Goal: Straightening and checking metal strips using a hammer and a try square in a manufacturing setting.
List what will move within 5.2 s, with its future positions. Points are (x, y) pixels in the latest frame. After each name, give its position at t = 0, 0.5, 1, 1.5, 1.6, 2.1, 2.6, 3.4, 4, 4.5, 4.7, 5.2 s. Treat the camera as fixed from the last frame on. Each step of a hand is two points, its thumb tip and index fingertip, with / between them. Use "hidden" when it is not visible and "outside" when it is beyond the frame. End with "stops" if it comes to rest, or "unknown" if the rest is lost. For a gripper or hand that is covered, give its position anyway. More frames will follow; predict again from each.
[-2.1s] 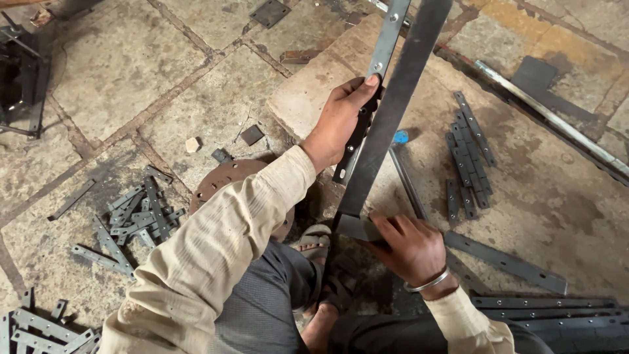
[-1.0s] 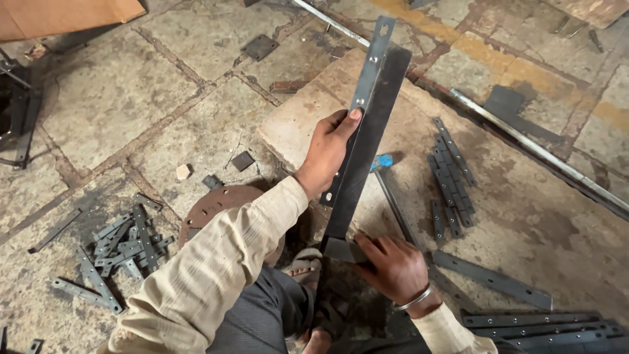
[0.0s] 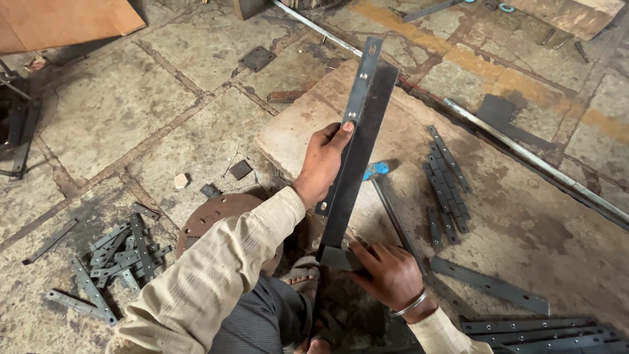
grey metal strip with holes: (350, 120) (353, 118) (357, 146) (380, 146) (380, 145) (377, 146) (383, 156) (311, 219) (251, 250) (265, 254) stops
steel try square: (355, 167) (357, 166) (434, 178) (479, 225) (480, 228) (484, 237) (490, 238) stops
hammer with blue head and steel handle: (374, 171) (374, 171) (374, 171) (374, 171) (374, 171) (374, 171) (374, 171) (374, 171) (393, 179) (394, 174) (394, 174) (360, 196)
left hand: (349, 124)/(358, 135) (351, 123)/(358, 139) (351, 124)/(364, 139) (367, 122)/(379, 145) (366, 121)/(379, 143) (365, 123)/(376, 146) (375, 134)/(384, 154) (293, 239)/(286, 241) (243, 286)/(250, 297) (258, 293)/(262, 303) stops
right hand: (351, 276)/(353, 241) (350, 276)/(353, 241) (402, 233)/(418, 221) (429, 246)/(448, 248) (429, 249)/(447, 249) (436, 258)/(453, 258) (431, 188)/(416, 187) (337, 211)/(330, 204) (412, 239)/(428, 229) (384, 235)/(396, 216) (411, 231)/(429, 220) (378, 265)/(383, 270)

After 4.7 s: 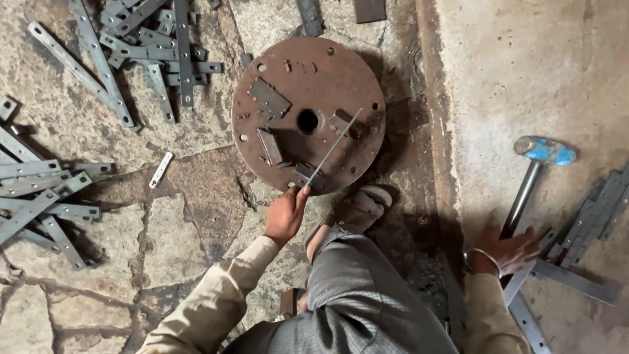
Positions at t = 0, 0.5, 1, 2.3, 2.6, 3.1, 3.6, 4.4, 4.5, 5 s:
grey metal strip with holes: (333, 148) (332, 140) (329, 141) (324, 157) (323, 159) (322, 154) (471, 180) hidden hidden outside
steel try square: (570, 280) (570, 280) (570, 280) (570, 280) (570, 280) (570, 280) (570, 280) (587, 303) (617, 310) outside
hammer with blue head and steel handle: (544, 151) (512, 168) (363, 174) (405, 180) (400, 125) (347, 166) (564, 227) (566, 236) stops
left hand: (306, 188)/(301, 196) (305, 182)/(295, 192) (304, 182)/(293, 190) (298, 195)/(287, 202) (298, 199)/(286, 204) (299, 196)/(290, 204) (426, 206)/(421, 212) unknown
right hand: (496, 220)/(526, 226) (444, 237)/(444, 244) (381, 211)/(392, 206) (395, 210)/(402, 194) (396, 194)/(398, 200) (385, 213)/(399, 213) (522, 275)/(530, 289) (507, 281)/(522, 285) (539, 280)/(546, 284) outside

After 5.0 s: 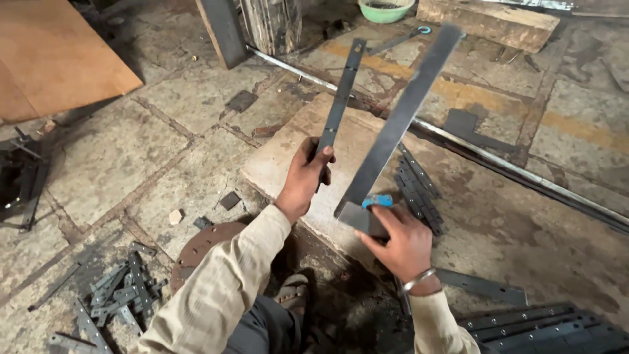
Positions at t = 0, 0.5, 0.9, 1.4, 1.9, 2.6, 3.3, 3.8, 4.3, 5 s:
grey metal strip with holes: (337, 110) (341, 117) (337, 118) (335, 114) (333, 116) (334, 106) (332, 111) (324, 106) (325, 115) (319, 114)
steel try square: (391, 133) (354, 144) (347, 142) (343, 140) (343, 134) (343, 135) (341, 141) (347, 138) (335, 141) (328, 144)
left hand: (329, 149)/(329, 150) (332, 156)/(334, 154) (328, 154)/(329, 152) (314, 149)/(320, 154) (309, 146)/(319, 155) (308, 147)/(316, 152) (307, 148)/(316, 156) (308, 148)/(311, 146) (314, 147)/(319, 152) (313, 142)/(311, 142)
right hand: (360, 231)/(375, 206) (341, 246)/(345, 219) (336, 249)/(339, 221) (334, 247)/(336, 219) (330, 244)/(333, 216) (330, 248)/(330, 217) (330, 249)/(330, 218) (333, 244)/(338, 215) (331, 247)/(333, 219) (327, 252)/(327, 223)

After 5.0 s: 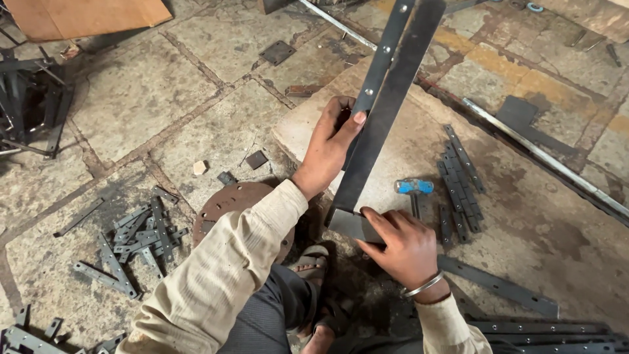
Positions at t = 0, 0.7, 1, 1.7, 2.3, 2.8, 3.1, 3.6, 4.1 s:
grey metal strip with holes: (374, 81) (376, 79) (376, 80) (381, 64) (382, 64) (381, 69) stops
left hand: (362, 113)/(359, 113) (364, 113)/(363, 110) (364, 114)/(360, 113) (360, 118)/(358, 118) (360, 119)/(358, 119) (361, 121)/(359, 121) (362, 124)/(359, 122) stops

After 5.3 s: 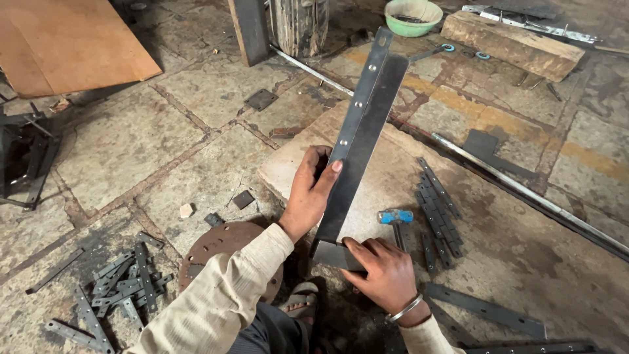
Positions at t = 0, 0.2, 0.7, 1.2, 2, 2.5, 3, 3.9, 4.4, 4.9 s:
grey metal strip with holes: (354, 113) (355, 113) (348, 124) (349, 148) (349, 143) (349, 146) (366, 179) (358, 230) (366, 233) (363, 229)
steel try square: (358, 158) (357, 158) (357, 153) (437, 205) (461, 250) (471, 242) stops
hammer with blue head and steel handle: (395, 217) (395, 217) (395, 217) (395, 217) (395, 217) (395, 217) (395, 217) (412, 221) (403, 202) (403, 183)
left hand: (338, 162)/(336, 160) (338, 161)/(335, 159) (331, 155)/(335, 157) (345, 161)/(351, 162) (347, 144)/(356, 155) (346, 149)/(354, 159) (366, 198)/(364, 200) (337, 252)/(334, 251) (340, 261)/(340, 259) (338, 263)/(338, 263)
right hand: (344, 269)/(346, 238) (344, 269)/(346, 237) (347, 262)/(351, 233) (403, 245)/(420, 237) (421, 271)/(438, 272) (414, 247)/(428, 248) (380, 210)/(374, 204) (423, 271)/(446, 263) (403, 261)/(409, 269) (398, 239)/(401, 255)

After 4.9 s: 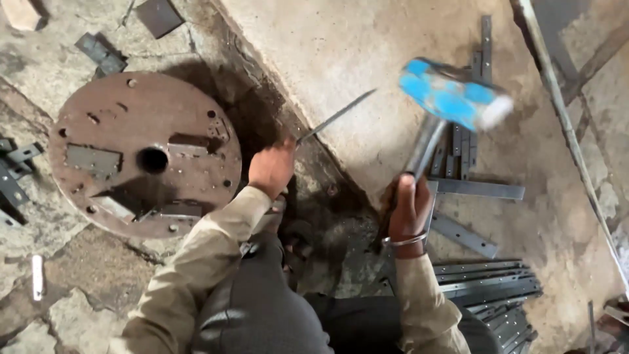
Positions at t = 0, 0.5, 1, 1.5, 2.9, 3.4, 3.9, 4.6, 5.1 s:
grey metal strip with holes: (334, 117) (325, 131) (361, 140) (365, 132) (359, 134) stops
hammer with blue head and steel handle: (454, 95) (423, 99) (396, 110) (396, 110) (399, 110) (400, 104) stops
left hand: (288, 159)/(287, 156) (292, 171)/(287, 169) (350, 131)/(367, 157) (346, 118)/(373, 151) (351, 135)/(369, 155) (356, 145)/(359, 165) (352, 143)/(365, 160) (354, 145)/(358, 165) (355, 147)/(359, 165)
right hand: (402, 179)/(390, 191) (400, 169)/(402, 184) (390, 181)/(405, 175) (390, 183)/(404, 175) (392, 182)/(407, 173) (353, 172)/(369, 130) (360, 163)/(366, 131) (367, 182)/(371, 157) (359, 158)/(368, 126)

